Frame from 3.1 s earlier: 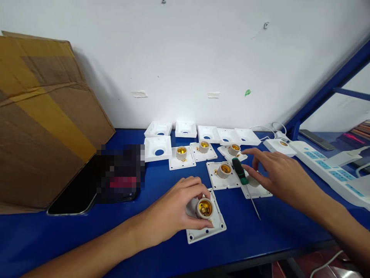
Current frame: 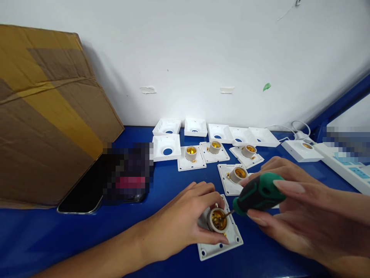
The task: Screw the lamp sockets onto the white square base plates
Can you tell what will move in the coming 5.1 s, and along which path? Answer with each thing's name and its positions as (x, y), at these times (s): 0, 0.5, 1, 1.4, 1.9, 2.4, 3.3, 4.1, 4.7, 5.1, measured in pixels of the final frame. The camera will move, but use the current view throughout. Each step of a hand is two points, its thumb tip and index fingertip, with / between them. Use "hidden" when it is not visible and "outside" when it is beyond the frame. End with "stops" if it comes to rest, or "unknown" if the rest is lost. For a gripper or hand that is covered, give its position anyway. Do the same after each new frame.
green and black screwdriver: (251, 198) (247, 197) (247, 198) (246, 192) (262, 200) (261, 196) (261, 190) (261, 192) (264, 203) (271, 199)
white base plate with brass lamp socket: (219, 226) (219, 227) (218, 226) (222, 225) (229, 227) stops
left hand: (232, 249)/(227, 214) (232, 250)/(230, 214) (231, 248)/(226, 215) (233, 244)/(228, 212) (242, 239)/(235, 212) (241, 241)/(236, 213) (237, 240)/(232, 213) (239, 244)/(232, 216) (240, 238)/(237, 210) (237, 242)/(231, 215)
right hand: (237, 210)/(240, 183) (241, 208)/(246, 194) (236, 210)/(238, 195) (251, 199)/(240, 170) (275, 221)/(263, 179) (271, 208)/(265, 176) (265, 201)/(264, 164) (260, 210)/(256, 173) (292, 237)/(262, 208) (287, 210)/(276, 182)

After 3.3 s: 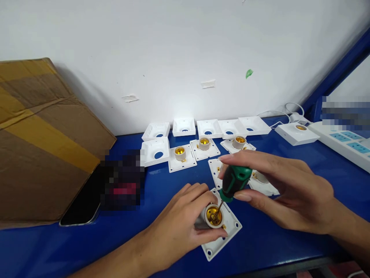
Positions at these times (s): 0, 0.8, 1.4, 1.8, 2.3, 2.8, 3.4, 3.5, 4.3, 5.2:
green and black screwdriver: (231, 186) (233, 188) (232, 199) (237, 195) (229, 205) (239, 198) (231, 205) (231, 209) (241, 208) (239, 200)
right hand: (237, 197)/(222, 162) (229, 206)/(218, 172) (241, 234)/(214, 209) (245, 206)/(226, 181) (239, 223)/(213, 194) (239, 220)/(243, 190) (246, 235)/(217, 194) (249, 229)/(211, 196) (256, 249)/(243, 208) (235, 217)/(247, 206)

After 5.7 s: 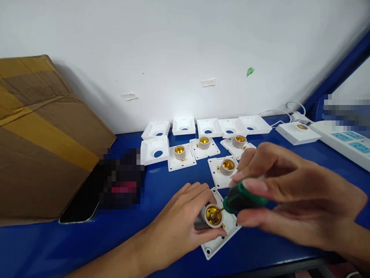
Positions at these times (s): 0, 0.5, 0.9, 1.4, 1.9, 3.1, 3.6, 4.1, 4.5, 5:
green and black screwdriver: (238, 200) (235, 220) (239, 210) (238, 213) (238, 224) (232, 203) (241, 203) (241, 220) (240, 219) (254, 194)
white base plate with brass lamp socket: (216, 222) (215, 223) (215, 221) (215, 222) (215, 222) (215, 222) (214, 222) (215, 221) (215, 222) (216, 236)
left hand: (228, 232)/(218, 212) (228, 229)/(219, 211) (227, 233)/(219, 211) (227, 233)/(218, 213) (230, 231)/(221, 214) (226, 238)/(218, 211) (226, 236)/(215, 214) (227, 233)/(217, 213) (228, 239)/(218, 212) (217, 251)/(231, 227)
right hand: (237, 223)/(242, 205) (231, 271)/(228, 235) (250, 251)/(243, 220) (247, 250)/(246, 223) (242, 256)/(239, 239) (237, 228)/(237, 195) (237, 222)/(246, 205) (248, 255)/(251, 239) (252, 255)/(237, 218) (267, 199)/(287, 160)

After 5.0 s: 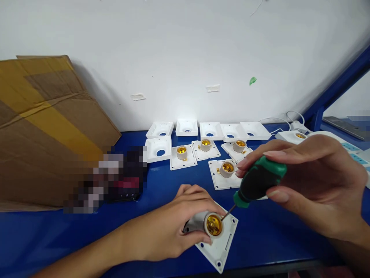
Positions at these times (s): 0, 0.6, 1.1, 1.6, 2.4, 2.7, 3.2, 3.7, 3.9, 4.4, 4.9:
green and black screwdriver: (250, 189) (233, 199) (234, 199) (230, 204) (224, 207) (225, 199) (223, 214) (225, 215) (225, 208) stops
left hand: (214, 247)/(228, 225) (222, 249)/(220, 218) (221, 249)/(220, 217) (223, 247)/(219, 217) (225, 243)/(216, 218) (226, 245)/(215, 219) (227, 240)/(217, 220) (224, 243)/(217, 218) (227, 248)/(216, 218) (223, 244)/(215, 218) (225, 245)/(217, 216)
right hand: (261, 195)/(278, 160) (242, 215)/(251, 184) (242, 217)/(252, 181) (244, 226)/(240, 194) (240, 241)/(229, 211) (222, 227)/(229, 210) (229, 250)/(234, 234) (230, 251)/(238, 233) (231, 245)/(238, 223) (235, 249)/(244, 227) (236, 250)/(245, 233)

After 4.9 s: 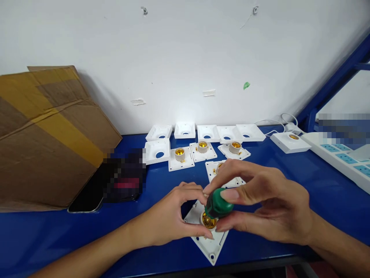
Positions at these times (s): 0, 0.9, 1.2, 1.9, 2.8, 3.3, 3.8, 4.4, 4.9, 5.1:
green and black screwdriver: (217, 205) (243, 169) hidden (337, 139) outside stops
white base plate with brass lamp socket: (209, 227) (207, 223) (194, 205) (202, 186) (202, 192) stops
white base plate with brass lamp socket: (256, 181) (256, 181) (256, 181) (256, 181) (256, 181) (256, 181) (256, 181) (256, 181) (256, 181) (265, 189)
white square cover with round hole: (250, 133) (250, 133) (250, 133) (250, 133) (250, 133) (250, 133) (308, 128) hidden hidden hidden
left hand: (219, 240)/(211, 214) (215, 238)/(213, 213) (193, 207)/(203, 195) (202, 187)/(204, 170) (208, 174)/(208, 179) (206, 177)/(208, 179) (210, 182)/(214, 182) (234, 196)/(234, 191) (272, 187)/(260, 177) (276, 198)/(270, 188)
right hand: (221, 237)/(225, 220) (248, 169)/(267, 141) (266, 118)/(277, 108) (271, 117)/(268, 118) unknown

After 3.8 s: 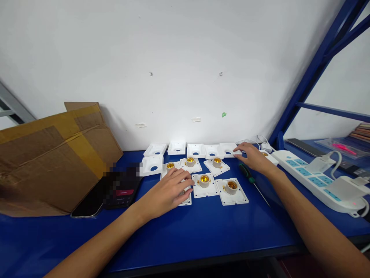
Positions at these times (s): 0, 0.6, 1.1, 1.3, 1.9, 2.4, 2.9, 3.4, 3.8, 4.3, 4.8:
white base plate with brass lamp socket: (232, 191) (232, 191) (232, 191) (237, 197) (204, 172) (205, 176) (207, 170) (207, 172) (212, 174) (213, 180) (206, 176)
white square cover with round hole: (230, 149) (235, 140) (234, 139) (235, 139) (237, 158) (241, 195) (241, 194) (239, 187) (242, 183) (226, 181) (212, 171)
left hand: (191, 190)/(195, 190) (209, 200)/(210, 197) (241, 195)/(234, 187) (243, 203)/(238, 195) (211, 173)/(200, 167) (211, 181)/(205, 169) (213, 178)/(196, 155) (217, 190)/(208, 165) (221, 194)/(213, 165) (227, 197)/(214, 170) (210, 176)/(201, 160)
right hand: (233, 155)/(232, 149) (236, 145)/(236, 139) (235, 142)/(234, 137) (235, 140)/(233, 136) (228, 146)/(224, 145) (215, 172)/(217, 178) (217, 171)/(219, 174) (221, 159)/(220, 169) (226, 150)/(223, 162) (217, 152)/(221, 160) (215, 172)/(212, 154)

